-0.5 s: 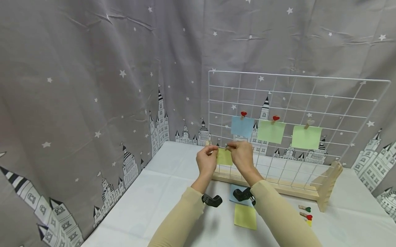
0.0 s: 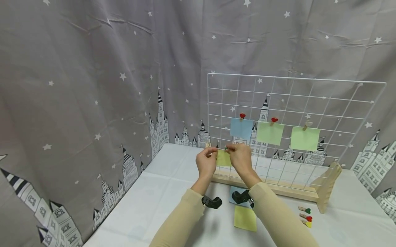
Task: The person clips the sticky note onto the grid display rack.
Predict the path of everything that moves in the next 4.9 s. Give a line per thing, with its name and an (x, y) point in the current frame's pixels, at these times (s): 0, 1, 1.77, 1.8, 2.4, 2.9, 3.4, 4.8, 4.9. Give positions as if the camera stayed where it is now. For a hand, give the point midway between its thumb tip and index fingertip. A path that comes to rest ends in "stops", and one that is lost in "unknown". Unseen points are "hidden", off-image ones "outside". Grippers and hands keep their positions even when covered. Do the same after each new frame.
left hand: (210, 150) (210, 150) (208, 149) (208, 149) (210, 152) (215, 155) (222, 160) (223, 169) (224, 170)
right hand: (218, 147) (221, 146) (226, 147) (226, 147) (231, 151) (235, 155) (238, 158) (248, 166) (249, 167)

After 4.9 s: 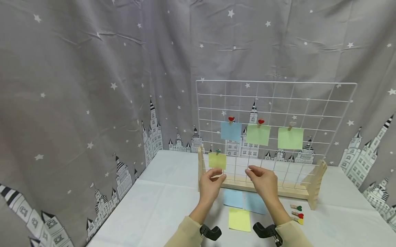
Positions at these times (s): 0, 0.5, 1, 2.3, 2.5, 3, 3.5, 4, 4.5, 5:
left hand: (216, 172) (216, 176) (215, 178) (220, 190) (220, 191) (222, 194) (223, 196) (224, 199) (225, 204) (225, 207)
right hand: (240, 168) (240, 171) (243, 173) (253, 189) (256, 191) (261, 196) (266, 199) (274, 203) (283, 207) (287, 208)

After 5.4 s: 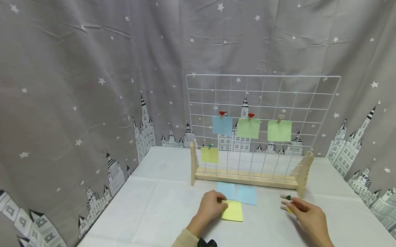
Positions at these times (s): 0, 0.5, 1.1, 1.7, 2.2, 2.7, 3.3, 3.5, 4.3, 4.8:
yellow sticky note: (232, 211) (231, 211) (233, 208) (233, 204) (232, 200) (232, 196) (232, 194) (232, 194) (231, 188) (231, 185)
yellow heart clothespin: (286, 209) (286, 209) (286, 209) (286, 209) (285, 207) (285, 208) (286, 205) (287, 203) (283, 199) (278, 191)
left hand: (219, 202) (218, 202) (219, 197) (218, 193) (217, 189) (217, 186) (218, 185) (219, 184) (218, 178) (218, 175)
right hand: (281, 201) (283, 203) (283, 205) (281, 206) (281, 207) (280, 208) (280, 206) (281, 205) (274, 198) (271, 188)

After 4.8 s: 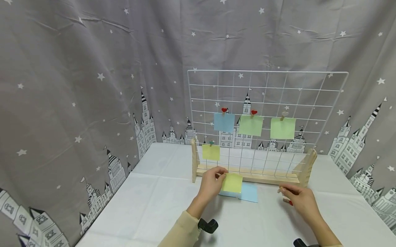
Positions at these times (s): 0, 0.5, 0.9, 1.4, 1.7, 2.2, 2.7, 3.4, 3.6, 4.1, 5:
yellow sticky note: (232, 183) (233, 181) (233, 179) (233, 176) (234, 174) (234, 173) (235, 167) (234, 162) (235, 160) (235, 159) (235, 156)
yellow heart clothespin: (280, 190) (276, 183) (270, 178) (264, 172) (259, 168) (257, 166) (250, 162) (244, 156) (242, 154) (241, 150) (238, 146)
left hand: (219, 173) (218, 170) (218, 170) (219, 167) (219, 164) (219, 163) (219, 158) (219, 153) (220, 151) stops
right hand: (272, 186) (266, 180) (262, 175) (256, 169) (253, 166) (250, 164) (244, 160) (239, 154) (236, 152) (235, 148) (232, 144)

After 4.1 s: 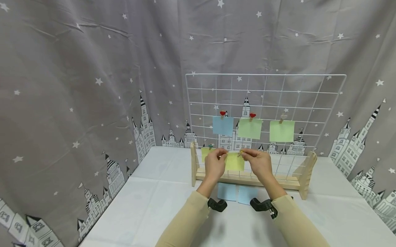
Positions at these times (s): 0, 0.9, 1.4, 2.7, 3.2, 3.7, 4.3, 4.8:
right hand: (234, 151) (231, 147) (229, 148) (227, 145) (228, 145) (231, 146) (234, 151) (236, 156)

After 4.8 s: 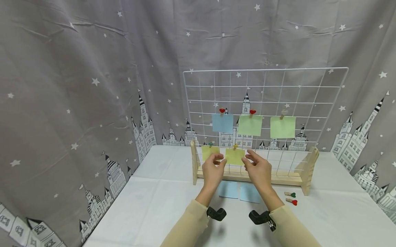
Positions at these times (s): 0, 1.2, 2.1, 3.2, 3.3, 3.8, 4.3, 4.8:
left hand: (217, 158) (212, 170) (212, 177) (214, 181) stops
right hand: (237, 154) (246, 163) (251, 170) (259, 178) (260, 179) (265, 183) (273, 186) (281, 191)

